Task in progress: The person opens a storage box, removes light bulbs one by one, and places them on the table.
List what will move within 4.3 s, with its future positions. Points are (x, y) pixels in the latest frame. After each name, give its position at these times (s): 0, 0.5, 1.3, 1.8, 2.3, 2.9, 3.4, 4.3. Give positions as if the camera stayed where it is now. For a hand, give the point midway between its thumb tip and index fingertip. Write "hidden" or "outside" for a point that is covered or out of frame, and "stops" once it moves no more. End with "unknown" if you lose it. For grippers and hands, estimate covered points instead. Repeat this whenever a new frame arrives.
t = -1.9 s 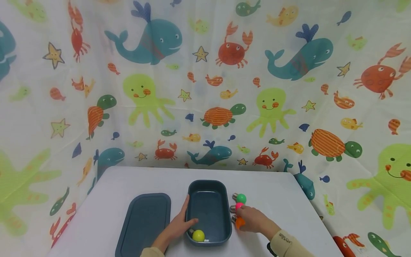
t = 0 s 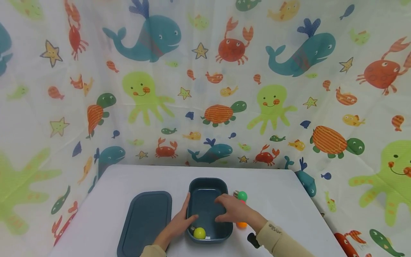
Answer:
yellow light bulb: (199, 233) (199, 233) (199, 233) (198, 232) (198, 232) (199, 232) (200, 231) (210, 218)
left hand: (190, 205) (190, 205) (187, 197) (192, 198) stops
right hand: (211, 214) (204, 223) (197, 230) (196, 230) (194, 231) (193, 234) (196, 233) (206, 219)

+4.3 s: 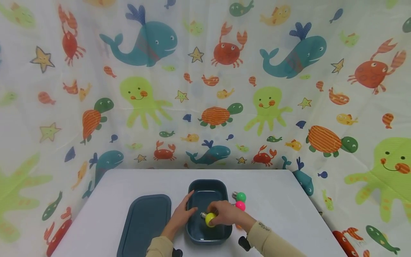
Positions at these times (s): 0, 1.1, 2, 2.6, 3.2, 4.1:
yellow light bulb: (209, 219) (227, 217) (242, 223) (245, 236) (242, 240) hidden
right hand: (205, 220) (222, 219) (237, 226) (240, 241) (238, 244) unknown

